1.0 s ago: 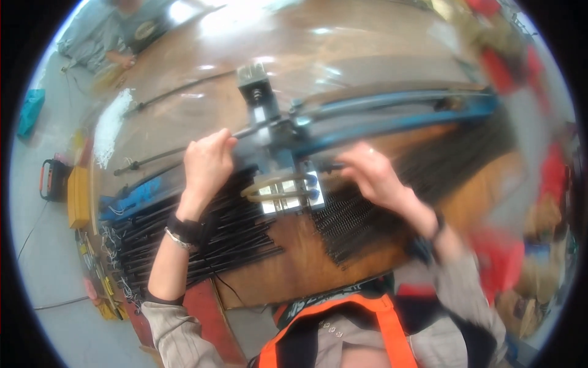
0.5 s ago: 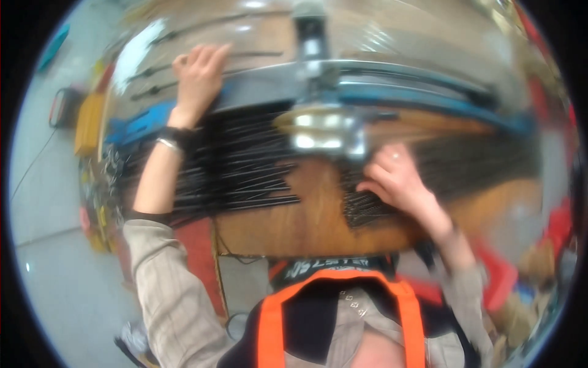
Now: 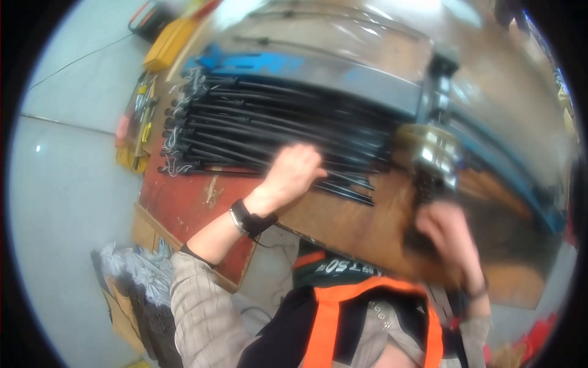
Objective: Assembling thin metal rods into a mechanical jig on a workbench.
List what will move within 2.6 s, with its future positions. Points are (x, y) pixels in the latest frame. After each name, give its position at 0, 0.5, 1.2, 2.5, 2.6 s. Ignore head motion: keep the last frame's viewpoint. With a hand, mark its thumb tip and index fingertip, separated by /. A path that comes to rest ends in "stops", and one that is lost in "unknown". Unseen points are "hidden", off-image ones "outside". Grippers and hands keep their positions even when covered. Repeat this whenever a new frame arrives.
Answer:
black umbrella shaft rod with fittings: (271, 166) (287, 171) (284, 176) (266, 166) (267, 165)
thin dark coil spring: hidden (424, 204) (424, 216) (410, 202) (410, 203)
left hand: (320, 169)/(313, 166) (368, 193)/(355, 188) (387, 207)/(376, 199) (186, 136)/(172, 136) (187, 132)/(175, 133)
right hand: (419, 224)/(423, 219) (421, 211)/(421, 202) (426, 221)/(424, 204) (406, 203)/(412, 201) (407, 204)/(412, 202)

